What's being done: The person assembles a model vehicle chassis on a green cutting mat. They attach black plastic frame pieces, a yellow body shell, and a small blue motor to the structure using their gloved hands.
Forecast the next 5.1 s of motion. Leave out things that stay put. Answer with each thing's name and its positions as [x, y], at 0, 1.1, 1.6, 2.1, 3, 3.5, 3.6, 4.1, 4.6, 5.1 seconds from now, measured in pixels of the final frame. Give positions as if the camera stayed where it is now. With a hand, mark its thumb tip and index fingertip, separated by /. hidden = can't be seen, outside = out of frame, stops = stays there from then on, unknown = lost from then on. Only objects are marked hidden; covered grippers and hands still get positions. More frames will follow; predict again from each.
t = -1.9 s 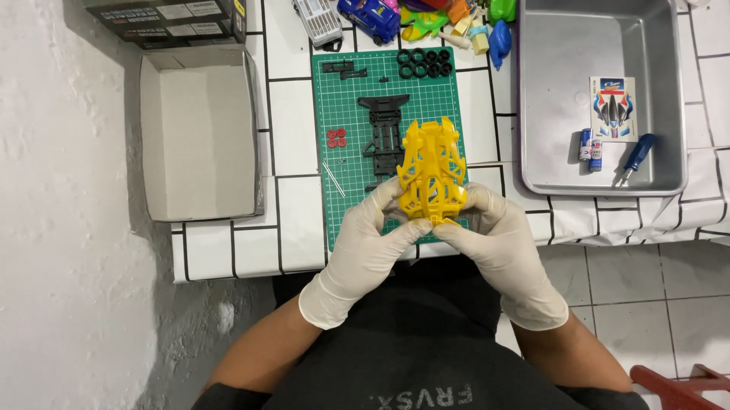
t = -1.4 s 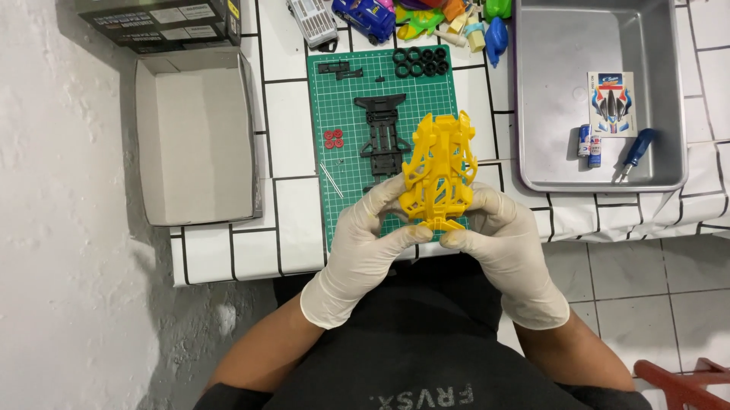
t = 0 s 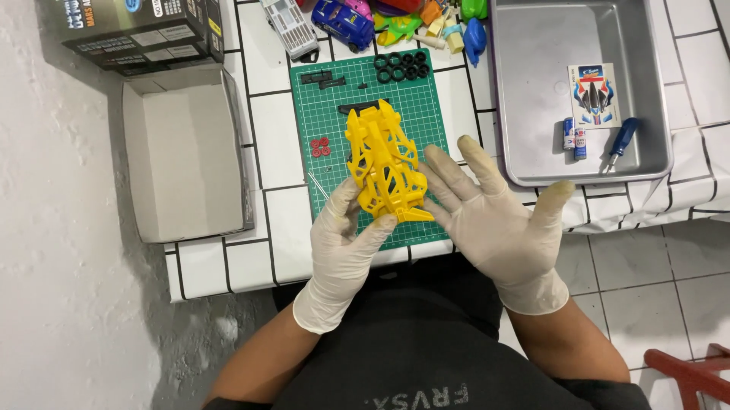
yellow body shell: [386, 162] [469, 135] [419, 134] [413, 135] [407, 139] stops
left hand: [394, 221]/[365, 173] [288, 185]/[396, 148] [257, 219]/[318, 143] [334, 191]/[303, 149] [341, 190]/[309, 150] [317, 182]/[307, 154] [320, 181]/[311, 154] [331, 184]/[322, 164] [336, 187]/[329, 167] [336, 187]/[329, 168]
right hand: [568, 183]/[463, 141] [473, 193]/[494, 147] [427, 171]/[435, 144] [423, 172]/[428, 149] [427, 175]/[427, 151] [426, 176]/[428, 150] [431, 172]/[432, 148] [416, 199]/[410, 184] [397, 208]/[396, 198] [398, 205]/[399, 200]

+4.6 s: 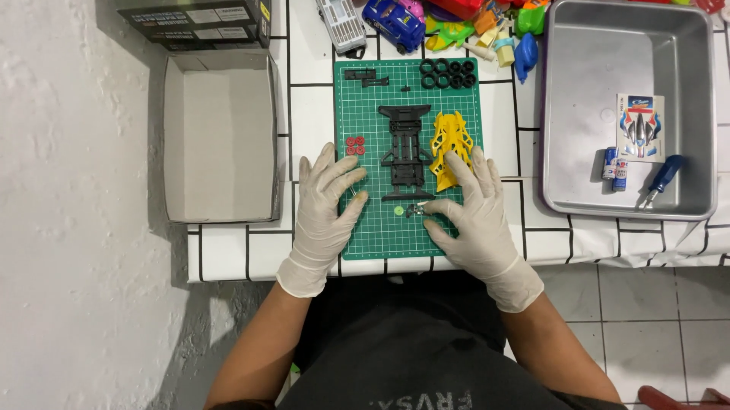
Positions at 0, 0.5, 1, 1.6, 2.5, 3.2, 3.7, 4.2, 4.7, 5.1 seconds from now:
small metal contact piece: hidden hidden hidden hidden [399, 132] [400, 114] [405, 117] [396, 118] [396, 124] [398, 125]
left hand: [368, 190]/[364, 170] [368, 190]/[364, 170] [367, 191]/[364, 172] [368, 195]/[367, 180] [402, 129]/[403, 118] [400, 113]/[397, 100] [398, 117]/[401, 109] [386, 112]/[390, 106] [391, 124]/[390, 121] [392, 122]/[393, 121]
right hand: [425, 219]/[427, 208] [425, 215]/[428, 211] [427, 215]/[430, 212] [429, 209]/[432, 208] [398, 129]/[398, 125] [403, 117]/[403, 110] [410, 118]/[410, 114] [410, 122]/[412, 120] [409, 127]/[412, 126] [409, 131]/[410, 126]

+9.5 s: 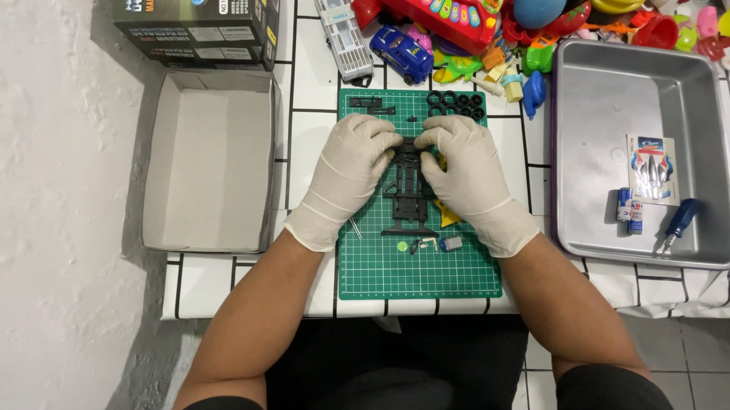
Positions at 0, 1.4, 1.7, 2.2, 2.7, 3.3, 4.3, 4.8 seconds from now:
tiny black switch piece: [412, 118] [412, 118] [412, 118] [412, 118] [412, 118] [410, 117] [436, 129] [418, 140]
left hand: [395, 150]/[399, 143] [371, 136]/[348, 83] [362, 136]/[360, 105] [367, 133]/[374, 132] [376, 136]/[380, 136] [385, 130]/[391, 119] [412, 133]/[409, 108] [418, 136]/[420, 130]
right hand: [426, 156]/[421, 148] [489, 124]/[499, 151] [487, 128]/[494, 155] [486, 115]/[477, 126] [479, 116]/[475, 106] [419, 115]/[409, 111] [441, 131]/[439, 124] [420, 140]/[419, 137]

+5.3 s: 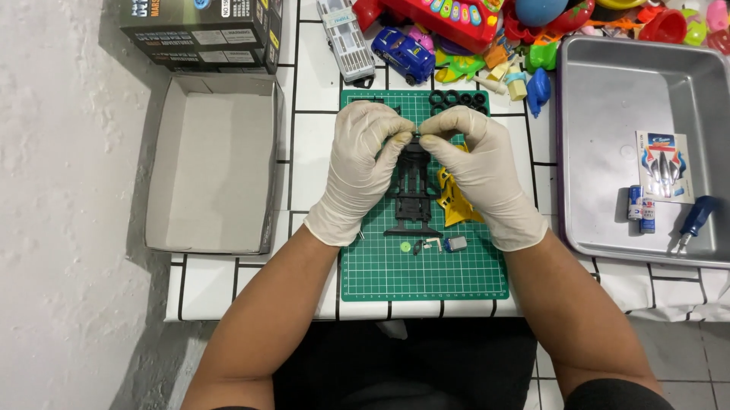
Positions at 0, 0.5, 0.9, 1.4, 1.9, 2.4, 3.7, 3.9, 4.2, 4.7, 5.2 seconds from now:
tiny black switch piece: [415, 136] [425, 136] [420, 150] [421, 154] [420, 154] hidden hidden hidden hidden hidden hidden
left hand: [409, 129]/[411, 130] [405, 151]/[395, 99] [405, 176]/[396, 106] [404, 175]/[399, 99] [406, 174]/[399, 97] [407, 175]/[401, 95] [413, 175]/[406, 95] [414, 176]/[405, 97] [414, 174]/[402, 96] stops
right hand: [417, 138]/[421, 130] [428, 136]/[427, 130] [427, 155]/[424, 148] [427, 156]/[425, 153] [430, 157]/[430, 155] [427, 160]/[430, 159] [430, 156]/[436, 158] [430, 155]/[434, 159] [434, 156]/[433, 155] [430, 154]/[432, 154] [433, 153]/[426, 150]

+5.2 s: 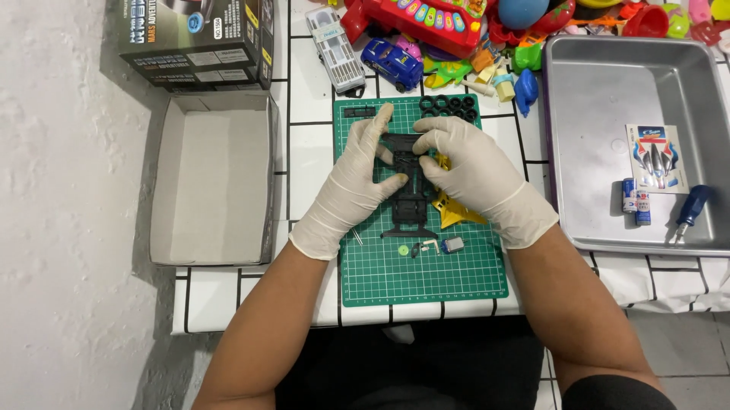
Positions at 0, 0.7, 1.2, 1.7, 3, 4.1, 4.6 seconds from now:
black rectangular cover piece: [359, 112] [359, 112] [359, 112] [364, 108] [404, 150] stops
left hand: [405, 180]/[387, 103] [402, 167]/[376, 107] [349, 124]/[348, 101] [355, 114]/[353, 108] [392, 158]/[394, 148] [391, 164]/[391, 155] [395, 160]/[394, 155]
right hand: [425, 158]/[418, 155] [464, 104]/[468, 132] [465, 103]/[470, 130] [454, 111]/[456, 125] [424, 159]/[416, 144] stops

